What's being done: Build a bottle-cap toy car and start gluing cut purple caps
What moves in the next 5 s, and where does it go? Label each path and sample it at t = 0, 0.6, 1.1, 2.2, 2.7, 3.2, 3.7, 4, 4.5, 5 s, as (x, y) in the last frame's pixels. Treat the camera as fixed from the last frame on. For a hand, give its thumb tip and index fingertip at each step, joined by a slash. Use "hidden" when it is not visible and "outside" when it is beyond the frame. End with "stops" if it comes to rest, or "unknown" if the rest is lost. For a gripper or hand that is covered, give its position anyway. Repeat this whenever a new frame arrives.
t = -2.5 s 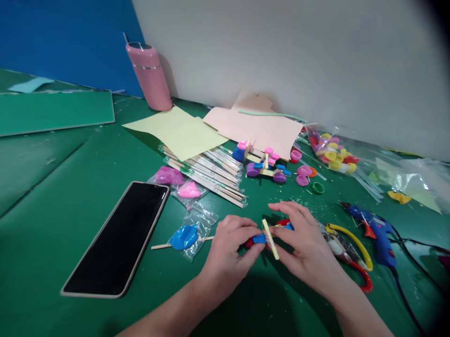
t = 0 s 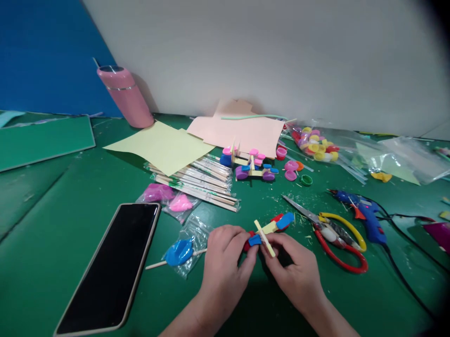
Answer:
stick toy bike with red bottle-cap wheels and blue fenders: (268, 231) (268, 232) (268, 233) (274, 245) (276, 248) (272, 245) (268, 242) stops
left hand: (253, 245)/(255, 240) (254, 245)/(256, 241) (254, 250)/(254, 234) (267, 266)/(269, 253) (266, 267)/(272, 254) (259, 264)/(264, 244) (254, 264)/(261, 253) (257, 266)/(265, 255) stops
right hand: (267, 250)/(260, 242) (267, 250)/(260, 242) (278, 251)/(268, 240) (289, 253)/(280, 254) (285, 258)/(277, 258) (288, 268)/(279, 257) (283, 259)/(273, 253) (280, 258)/(270, 253) (279, 256)/(272, 256) (281, 259)/(273, 256)

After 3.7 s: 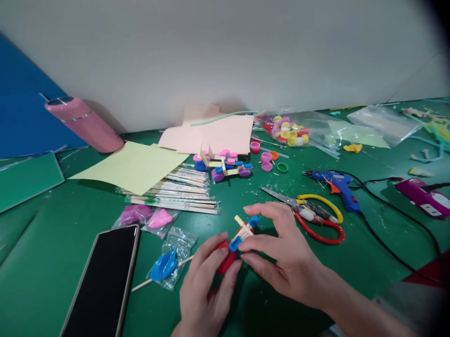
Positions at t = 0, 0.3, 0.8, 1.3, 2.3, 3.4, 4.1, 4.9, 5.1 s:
stick toy bike with red bottle-cap wheels and blue fenders: (239, 240) (240, 240) (240, 238) (239, 238) (236, 245) (235, 253) (242, 245) stops
left hand: (231, 263)/(231, 252) (232, 264)/(235, 253) (233, 264)/(237, 253) (233, 264)/(236, 254) (233, 266)/(238, 258) (235, 268)/(240, 259) (235, 271)/(233, 256) (239, 272)/(235, 249) (238, 273)/(235, 250)
right hand: (251, 253)/(241, 250) (249, 253)/(239, 251) (247, 252)/(241, 253) (249, 254)/(241, 253) (242, 243)/(249, 250) (246, 248)/(243, 254) (254, 268)/(246, 261) (251, 260)/(249, 258) (252, 261)/(248, 261)

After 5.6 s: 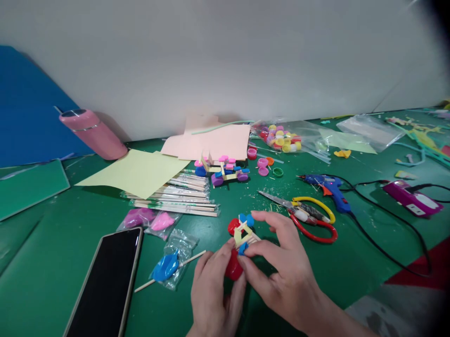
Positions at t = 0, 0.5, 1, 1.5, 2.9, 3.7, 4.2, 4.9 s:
stick toy bike with red bottle-cap wheels and blue fenders: (240, 239) (242, 244) (244, 248) (247, 285) (251, 289) (238, 237) (242, 238) (241, 235)
left hand: (237, 271)/(233, 248) (234, 264)/(226, 244) (235, 260)/(230, 238) (224, 268)/(232, 243) (228, 277)/(236, 248) (225, 247)/(217, 234) (235, 257)/(228, 236) (239, 260)/(234, 238)
right hand: (250, 255)/(247, 257) (273, 232)/(273, 227) (253, 229)/(244, 227) (245, 259)/(246, 256) (251, 268)/(257, 274) (262, 201)/(258, 194) (247, 255)/(237, 253) (248, 249)/(237, 244)

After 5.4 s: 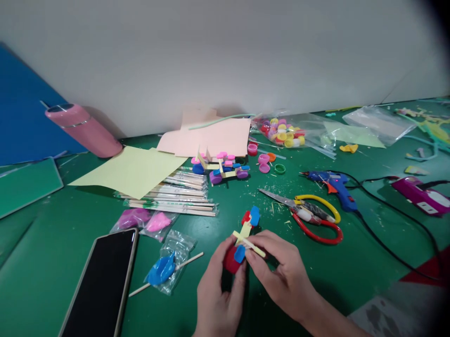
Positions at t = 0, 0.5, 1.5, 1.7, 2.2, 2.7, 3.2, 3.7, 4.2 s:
left hand: (240, 267)/(232, 240) (239, 265)/(235, 242) (242, 280)/(233, 248) (238, 267)/(238, 249) (242, 259)/(247, 247) (241, 263)/(254, 254) (241, 263)/(252, 255) stops
right hand: (250, 255)/(240, 248) (247, 256)/(237, 245) (257, 264)/(242, 252) (261, 265)/(248, 255) (254, 266)/(249, 272) (253, 265)/(249, 272) (255, 266)/(249, 271) (256, 264)/(256, 274) (255, 264)/(257, 273)

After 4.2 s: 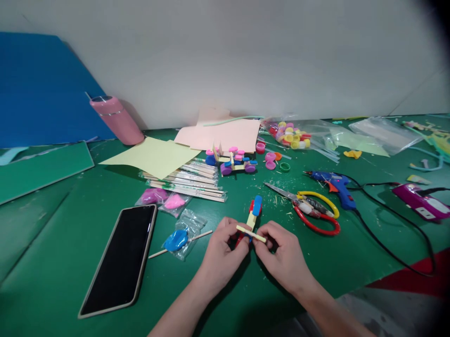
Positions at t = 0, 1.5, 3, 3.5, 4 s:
stick toy bike with red bottle-cap wheels and blue fenders: (251, 221) (251, 222) (248, 215) (245, 213) (244, 214)
left hand: (246, 239)/(254, 235) (246, 237)/(257, 233) (252, 238)/(254, 221) (248, 240)/(250, 220) (245, 240)/(249, 221)
right hand: (258, 240)/(259, 248) (256, 242)/(250, 232) (258, 227)/(253, 222) (255, 227)/(250, 222) (254, 229)/(249, 227)

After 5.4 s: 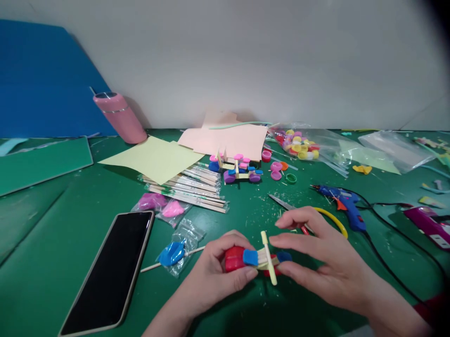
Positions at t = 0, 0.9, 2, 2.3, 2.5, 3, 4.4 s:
stick toy bike with red bottle-cap wheels and blue fenders: (256, 259) (247, 275) (245, 280) (244, 282) (243, 284) (244, 280) (239, 281)
left hand: (257, 272)/(257, 258) (235, 265)/(242, 244) (237, 278)/(237, 248) (236, 281)/(239, 246) (237, 283)/(240, 245) (237, 282)/(240, 244) (236, 297)/(237, 264)
right hand: (283, 262)/(268, 246) (252, 263)/(246, 264) (246, 268)/(244, 273) (244, 269)/(243, 273) (243, 272)/(241, 274) (242, 262)/(236, 264) (247, 281)/(236, 267)

